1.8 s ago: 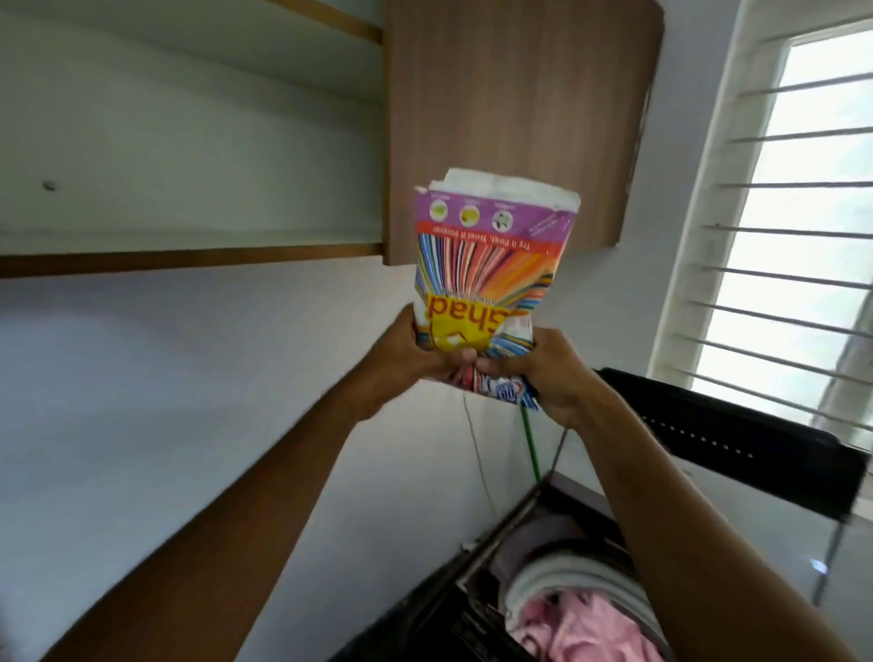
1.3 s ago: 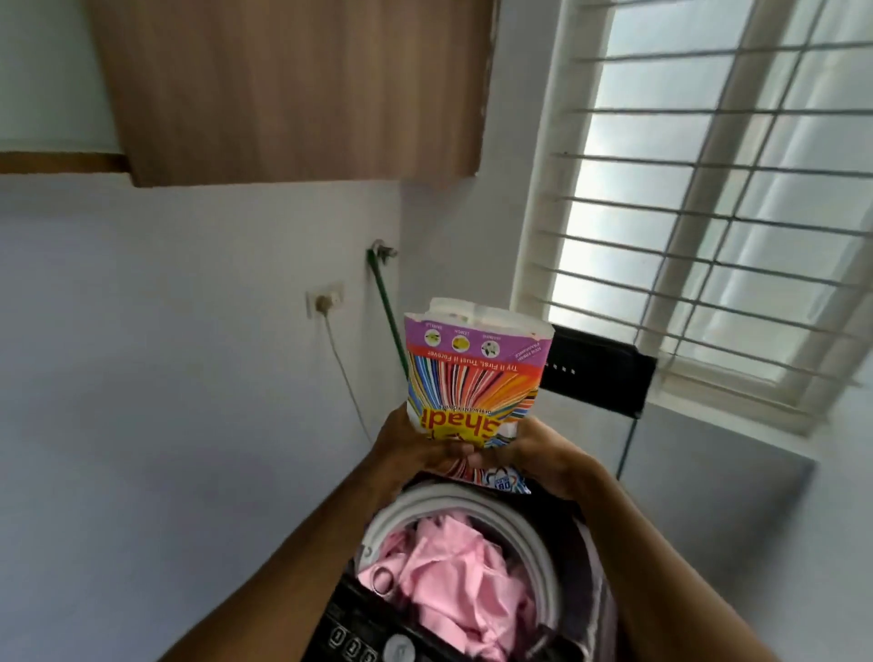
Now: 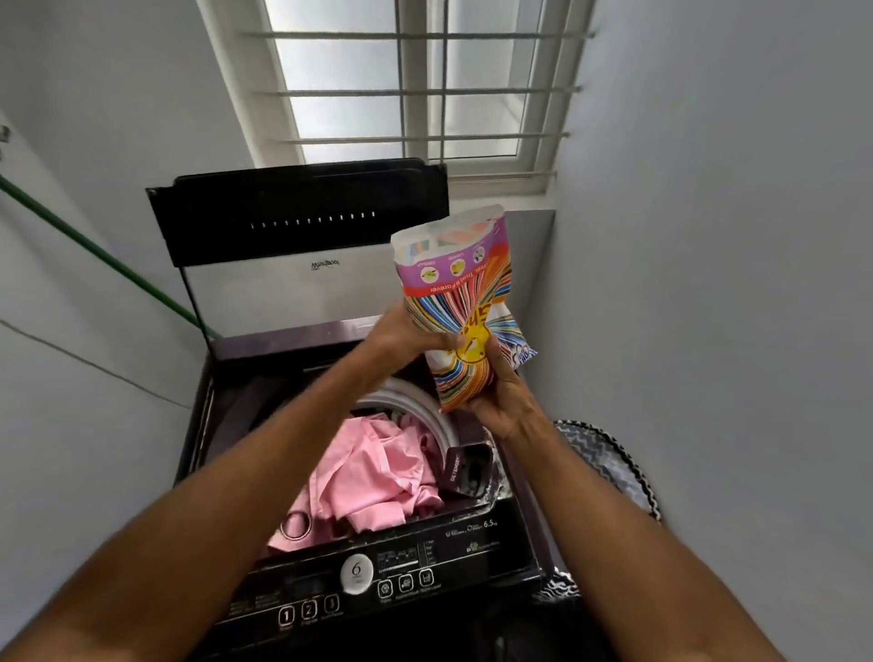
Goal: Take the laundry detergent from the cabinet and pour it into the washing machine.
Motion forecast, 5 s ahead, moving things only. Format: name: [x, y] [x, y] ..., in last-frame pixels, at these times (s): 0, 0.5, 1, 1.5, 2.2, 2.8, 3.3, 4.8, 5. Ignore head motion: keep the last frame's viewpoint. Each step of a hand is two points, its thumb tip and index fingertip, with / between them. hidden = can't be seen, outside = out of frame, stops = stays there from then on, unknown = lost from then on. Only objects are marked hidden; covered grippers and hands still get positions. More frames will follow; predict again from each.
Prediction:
colorful Ghadi detergent packet: [461, 307] [510, 360] [553, 427] [570, 461] [569, 458] [560, 454] [557, 448] [571, 443] [577, 441]
left hand: [467, 343]/[458, 309] [519, 317]/[499, 306] [519, 395]/[504, 386] [517, 429]/[509, 420] [503, 435]/[498, 425] [495, 439]/[486, 418] [495, 437]/[486, 416] [506, 426]/[499, 407] [519, 422]/[513, 401]
right hand: [482, 334]/[455, 338] [530, 382]/[514, 375] [580, 470]/[579, 440] [588, 505]/[605, 475] [592, 495]/[611, 462] [587, 487]/[613, 452] [586, 482]/[613, 444] [598, 475]/[620, 437] [607, 479]/[624, 444]

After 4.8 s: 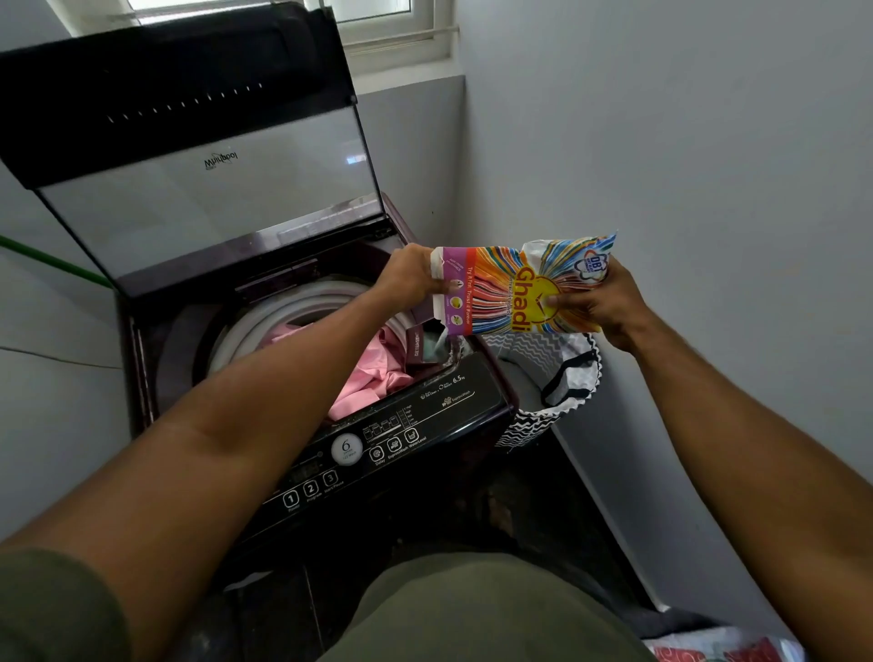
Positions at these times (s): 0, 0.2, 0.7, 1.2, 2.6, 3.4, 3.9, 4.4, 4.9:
colorful Ghadi detergent packet: [518, 288] [524, 283] [509, 267] [435, 244] [461, 250] [451, 248] [394, 202] [216, 74] outside
left hand: [457, 287]/[447, 272] [469, 278]/[459, 262] [485, 226]/[485, 175] [443, 196]/[459, 128] [424, 220]/[419, 216] [423, 225]/[423, 221] [352, 164]/[349, 175] [145, 62]/outside outside
right hand: [546, 308]/[560, 273] [554, 309]/[565, 279] [532, 307]/[531, 283] [453, 293]/[456, 291] [489, 230]/[485, 215] [464, 295]/[451, 266] [396, 266]/[394, 235] [253, 172]/[240, 135] outside

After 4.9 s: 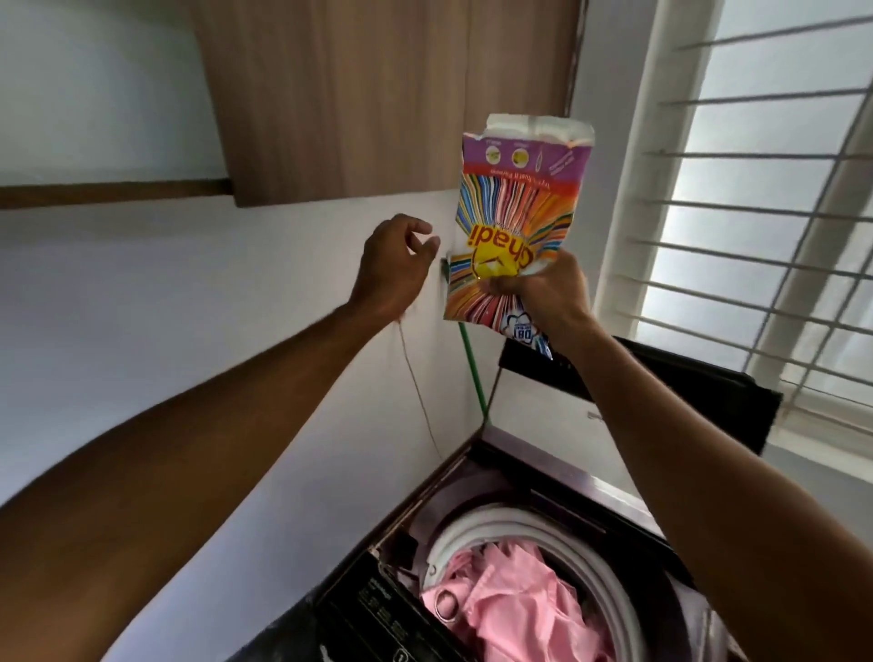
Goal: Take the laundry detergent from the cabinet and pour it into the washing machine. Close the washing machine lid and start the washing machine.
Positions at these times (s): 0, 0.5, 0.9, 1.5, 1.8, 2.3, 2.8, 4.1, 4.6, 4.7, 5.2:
colorful Ghadi detergent packet: [513, 228] [320, 8] outside outside outside outside outside hidden hidden hidden hidden
left hand: [434, 238]/[428, 233] [184, 92]/[200, 73] [23, 52]/[32, 30] outside outside outside outside outside unknown
right hand: [480, 284]/[505, 260] [296, 105]/[342, 86] [86, 32]/[160, 26] outside outside outside outside outside/[88, 11] unknown

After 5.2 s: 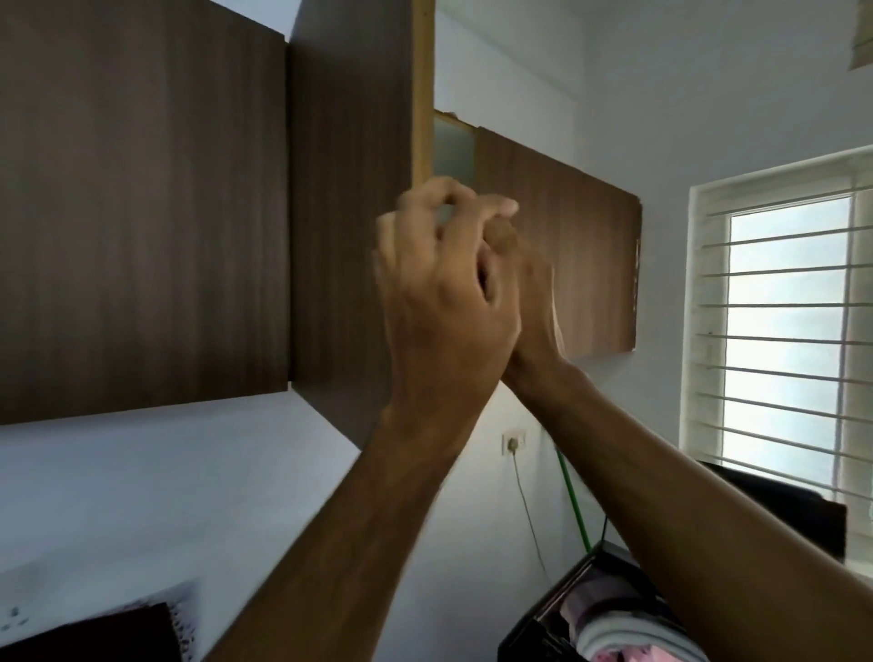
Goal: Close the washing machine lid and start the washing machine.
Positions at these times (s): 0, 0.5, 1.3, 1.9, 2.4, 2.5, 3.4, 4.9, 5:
wooden cabinet door with white inner face: [362, 212] [384, 220] [408, 230] [378, 246] [358, 262] [354, 261] [347, 270] hidden hidden
left hand: [495, 243]/[490, 211] [451, 248]/[446, 208] [537, 324]/[538, 267] [518, 334]/[513, 282] [502, 318]/[502, 279] [500, 315]/[497, 279] [481, 305]/[481, 285] [656, 430]/[666, 427] [669, 439]/[678, 435]
right hand: [462, 251]/[457, 266] [450, 238]/[449, 227] [543, 278]/[547, 260] [521, 288]/[517, 290] [501, 292]/[504, 279] [497, 292]/[508, 273] [477, 305]/[504, 287] [702, 427]/[700, 424] [716, 440]/[714, 437]

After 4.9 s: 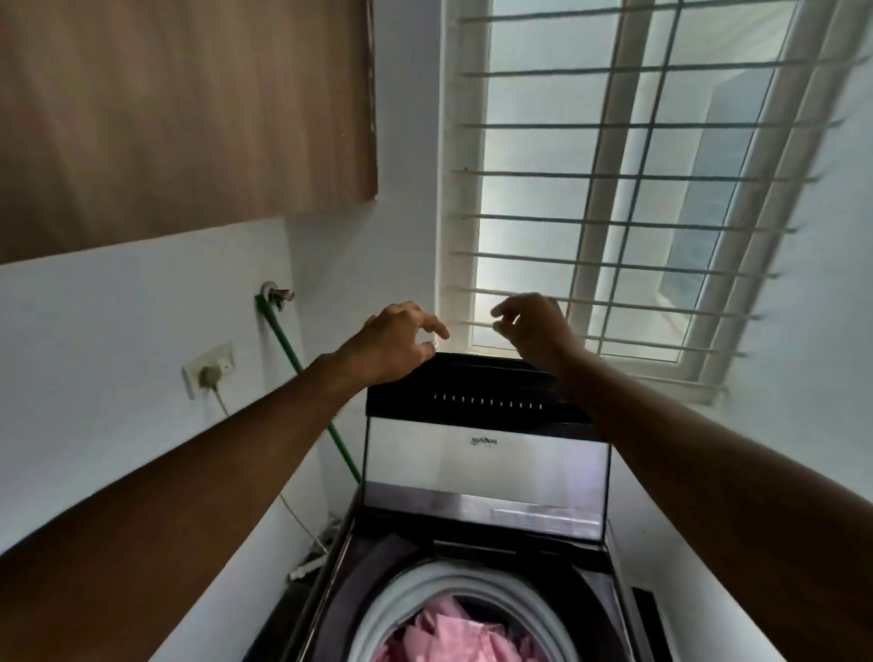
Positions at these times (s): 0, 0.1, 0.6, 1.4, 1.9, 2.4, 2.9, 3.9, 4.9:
black and glass washing machine lid: [487, 444] [487, 444] [487, 444] [485, 446] [479, 459] [470, 509] [461, 583] [468, 629] [460, 650]
left hand: [434, 347]/[449, 337] [452, 354]/[463, 343] [479, 361]/[486, 347] [472, 366]/[469, 359] [471, 398]/[460, 412] [471, 497]/[461, 496] outside/[446, 603] outside [322, 566]/[324, 543]
right hand: [498, 325]/[494, 319] [512, 337]/[508, 332] [517, 362]/[515, 346] [500, 367]/[511, 377] [492, 399]/[498, 410] [493, 508]/[490, 496] outside/[491, 608] outside [382, 564]/[389, 564]

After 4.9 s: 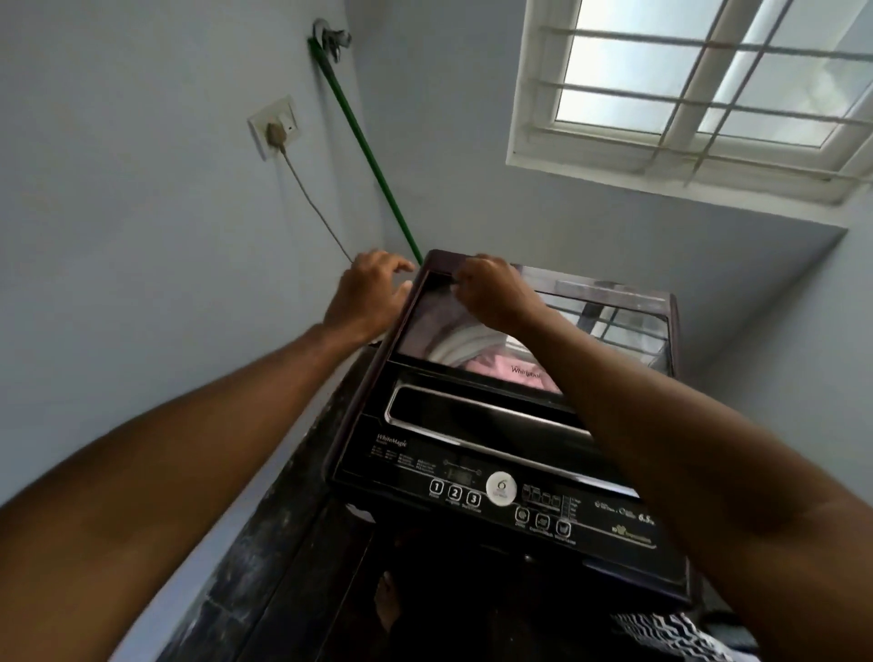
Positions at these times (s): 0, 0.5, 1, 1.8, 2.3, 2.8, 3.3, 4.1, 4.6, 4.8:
left hand: [405, 286]/[405, 270] [301, 192]/[298, 179] [259, 158]/[257, 139] [277, 143]/[275, 98] [283, 152]/[280, 105] [290, 124]/[286, 105] [326, 90]/[322, 85] [429, 167]/[428, 173] [441, 288]/[440, 295] [437, 367]/[437, 361]
right hand: [458, 288]/[464, 292] [360, 176]/[358, 162] [312, 143]/[312, 129] [281, 139]/[280, 131] [277, 140]/[291, 128] [326, 136]/[319, 122] [362, 112]/[360, 94] [493, 189]/[491, 166] [521, 316]/[517, 296] [509, 372]/[505, 347]

